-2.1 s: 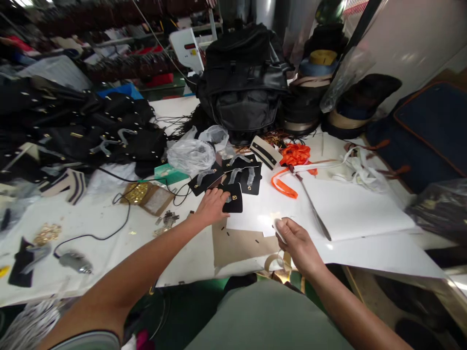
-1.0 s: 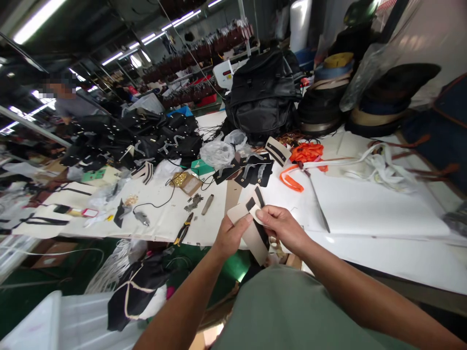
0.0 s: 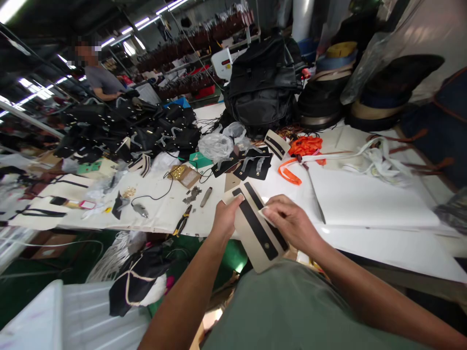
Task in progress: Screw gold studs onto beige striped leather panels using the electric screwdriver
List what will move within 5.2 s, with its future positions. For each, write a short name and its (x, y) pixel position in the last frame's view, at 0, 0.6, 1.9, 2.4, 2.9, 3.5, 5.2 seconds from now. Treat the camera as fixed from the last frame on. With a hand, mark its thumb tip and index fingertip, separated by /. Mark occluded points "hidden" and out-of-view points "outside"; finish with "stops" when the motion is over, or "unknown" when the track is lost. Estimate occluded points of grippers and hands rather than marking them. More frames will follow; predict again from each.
beige leather panel with black stripes: (255, 226) (258, 222) (238, 209) hidden hidden hidden hidden
long cream tape strip: (271, 218) (274, 218) (261, 244) (258, 242) (255, 240) (263, 210) (253, 201)
left hand: (243, 197)/(240, 193) (259, 228)/(263, 223) (254, 232)/(251, 224) unknown
right hand: (263, 223)/(262, 233) (267, 208)/(270, 218) (251, 241)/(260, 249) unknown

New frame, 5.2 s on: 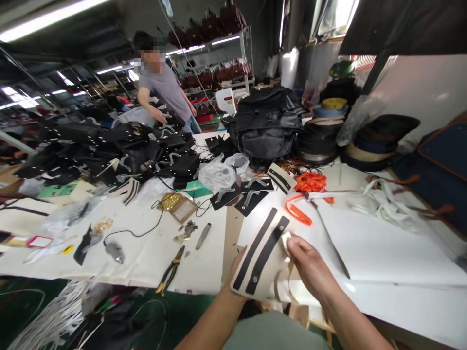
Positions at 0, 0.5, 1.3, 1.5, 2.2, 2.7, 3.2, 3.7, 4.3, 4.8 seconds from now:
beige leather panel with black stripes: hidden (294, 318) (320, 336) (321, 324) (312, 290) (278, 254) (281, 253) (281, 250) (284, 248) (283, 244)
long cream tape strip: (286, 261) (314, 299) (317, 302) (320, 282) (329, 268) (334, 306) (334, 310) (329, 312) (331, 316) (330, 308)
right hand: (292, 239)/(289, 252) (302, 277)/(305, 293) (313, 300)/(319, 316) (314, 281)/(315, 293) (325, 266)/(318, 268) (331, 296)/(332, 309) (329, 302)/(328, 309) (326, 303)/(325, 316) (322, 299)/(331, 317) (323, 297)/(331, 317)

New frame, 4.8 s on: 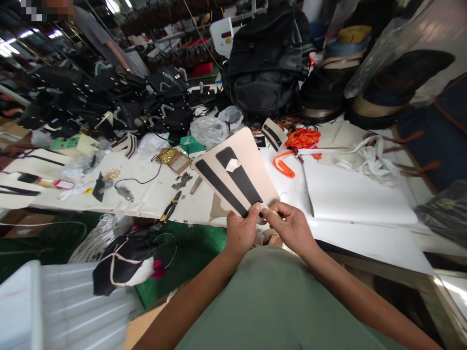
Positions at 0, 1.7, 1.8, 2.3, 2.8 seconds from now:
long cream tape strip: (269, 218) (232, 231) (232, 228) (256, 212) (240, 211)
right hand: (264, 211)/(269, 224) (223, 210)/(231, 223) (225, 210)/(233, 222) (254, 211)/(251, 204) (242, 211)/(245, 213)

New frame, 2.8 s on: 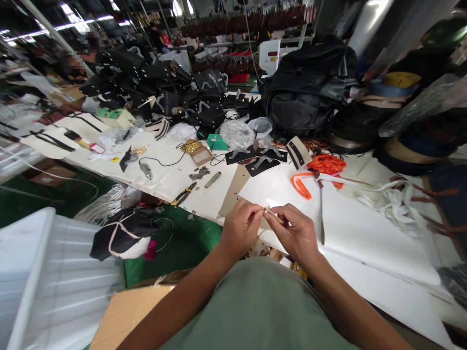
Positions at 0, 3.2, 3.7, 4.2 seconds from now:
long cream tape strip: (266, 214) (367, 212) (328, 196) (271, 172)
left hand: (260, 213)/(263, 214) (258, 227)/(252, 227) unknown

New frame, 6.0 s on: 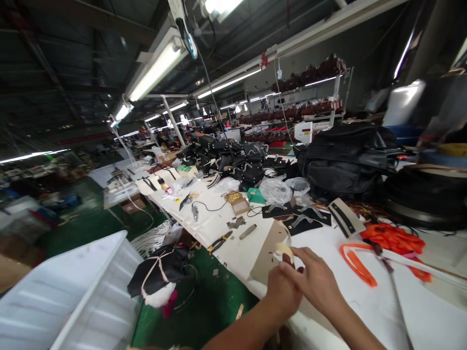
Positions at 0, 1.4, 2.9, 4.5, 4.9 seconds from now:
beige leather panel with black stripes: (303, 224) (303, 224) (303, 224) hidden (299, 248)
long cream tape strip: (285, 255) (308, 284) (323, 278) (309, 232) (314, 243)
left hand: (302, 271)/(300, 269) (311, 257)/(309, 263) (324, 257)/(321, 261) unknown
right hand: (286, 262)/(287, 253) (330, 265)/(333, 250) (327, 255)/(322, 254) (310, 219)/(308, 225) (315, 227)/(313, 237)

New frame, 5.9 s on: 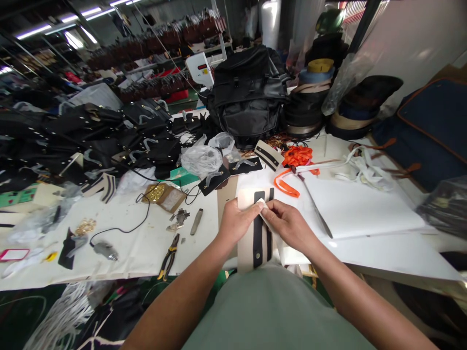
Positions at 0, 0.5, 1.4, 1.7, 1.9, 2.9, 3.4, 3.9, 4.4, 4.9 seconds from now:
beige leather panel with black stripes: (257, 228) (247, 214) (250, 203) (264, 197) (263, 196) (259, 206) hidden hidden hidden hidden
long cream tape strip: (271, 224) (270, 222) (280, 234) (285, 242) (286, 244) (272, 244) (265, 243) (258, 242) (259, 226) (246, 209)
left hand: (264, 205)/(259, 203) (248, 190)/(245, 188) (254, 212)/(253, 207) (274, 221)/(267, 210) (275, 224)/(270, 215) (245, 227)/(248, 216) unknown
right hand: (263, 209)/(266, 220) (262, 219)/(264, 227) (276, 223)/(288, 234) (274, 228)/(286, 240) (272, 227)/(284, 239) (255, 235)/(259, 242) (252, 233)/(259, 241) (245, 230)/(257, 238) (250, 208)/(255, 211) (241, 189)/(243, 190)

